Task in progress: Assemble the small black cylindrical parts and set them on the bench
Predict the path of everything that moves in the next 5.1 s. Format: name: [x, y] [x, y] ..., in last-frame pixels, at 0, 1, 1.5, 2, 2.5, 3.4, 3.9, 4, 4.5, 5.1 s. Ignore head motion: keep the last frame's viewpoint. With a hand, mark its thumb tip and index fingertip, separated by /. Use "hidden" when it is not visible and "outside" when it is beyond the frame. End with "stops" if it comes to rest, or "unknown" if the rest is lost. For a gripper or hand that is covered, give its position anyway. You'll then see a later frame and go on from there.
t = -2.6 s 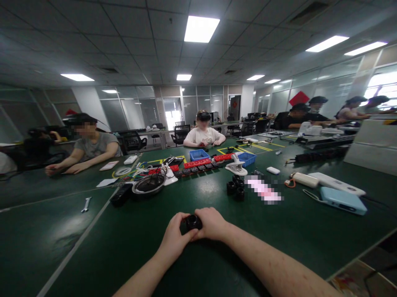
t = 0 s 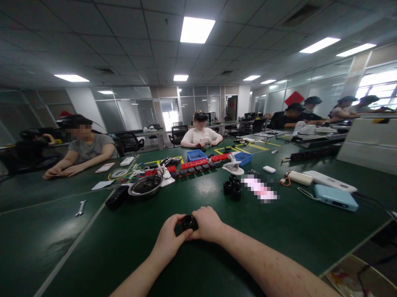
right hand: [186, 240]/[195, 223] [195, 236]/[193, 225] [188, 241]/[189, 218] [187, 239]/[195, 222] [192, 235]/[193, 222] [184, 237]/[193, 221] [189, 239]/[193, 223] [186, 236]/[193, 223] [193, 237]/[193, 225] [194, 238]/[193, 226]

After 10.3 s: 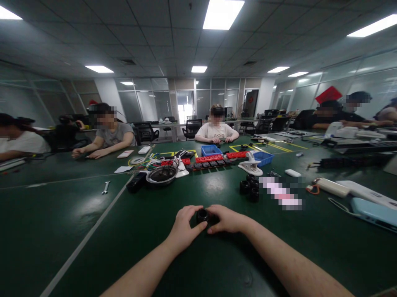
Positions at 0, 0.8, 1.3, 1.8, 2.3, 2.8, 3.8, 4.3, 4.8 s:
right hand: [209, 235]/[204, 218] [208, 231]/[206, 221] [204, 236]/[204, 217] [202, 231]/[207, 218] [209, 230]/[207, 220] [207, 231]/[206, 220] [203, 229]/[209, 221] [208, 232]/[207, 223] [206, 226]/[209, 206]

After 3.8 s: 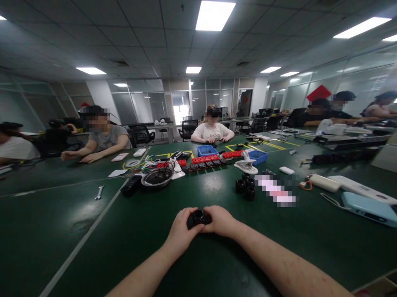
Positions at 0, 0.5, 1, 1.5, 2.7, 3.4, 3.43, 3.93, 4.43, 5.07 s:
black cylindrical threaded fitting body: [198, 219] [198, 221] [196, 222] [197, 222] [129, 205] stops
black cylindrical ring cap: [198, 214] [199, 216] [201, 216] [209, 201] [203, 214] [121, 200] [120, 200] [108, 201] [117, 198] [128, 198]
left hand: [200, 225]/[199, 210] [199, 226]/[201, 209] [202, 229]/[197, 209] [204, 229]/[199, 220] [199, 228]/[193, 197] [131, 193]/[130, 200] [128, 194]/[128, 199] [122, 198]/[111, 192] [125, 196]/[115, 190] [167, 214]/[161, 195]
right hand: [199, 231]/[205, 222] [204, 233]/[203, 224] [202, 227]/[205, 206] [205, 208]/[206, 196] [199, 220]/[200, 194] [203, 213]/[202, 198] [203, 213]/[202, 199] [202, 216]/[200, 207] [201, 216]/[200, 209] [206, 206]/[204, 197]

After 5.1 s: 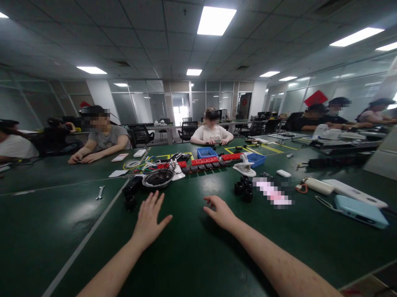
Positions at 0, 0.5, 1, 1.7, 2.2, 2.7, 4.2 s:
black cylindrical fitting with collar: [245, 181] [245, 181] [228, 175] [208, 220] [206, 226] [201, 218] [198, 216]
left hand: [168, 215]/[162, 196] [185, 230]/[181, 210] [185, 231]/[182, 209] [200, 234]/[199, 210] [209, 235]/[207, 218] [202, 224]/[199, 213] [200, 220]/[200, 210]
right hand: [206, 207]/[204, 199] [240, 174]/[245, 172] [218, 167]/[219, 165] [213, 237]/[198, 208] [210, 246]/[198, 222] [200, 233]/[203, 217] [200, 233]/[198, 215]

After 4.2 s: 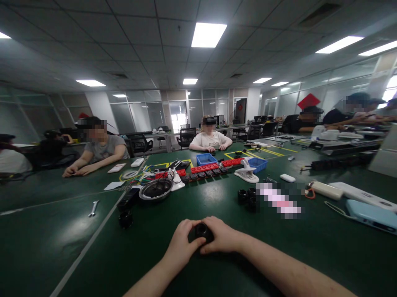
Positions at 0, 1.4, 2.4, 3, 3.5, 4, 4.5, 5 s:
left hand: [203, 237]/[203, 224] [204, 241]/[204, 226] [203, 242]/[205, 225] [204, 241]/[204, 227] [204, 243]/[202, 230] [206, 241]/[206, 227] [205, 239]/[201, 229] [207, 244]/[205, 229]
right hand: [204, 252]/[201, 230] [204, 254]/[203, 231] [210, 251]/[206, 237] [204, 252]/[203, 233] [201, 251]/[206, 233] [209, 254]/[202, 235] [200, 255]/[202, 230] [206, 253]/[206, 237]

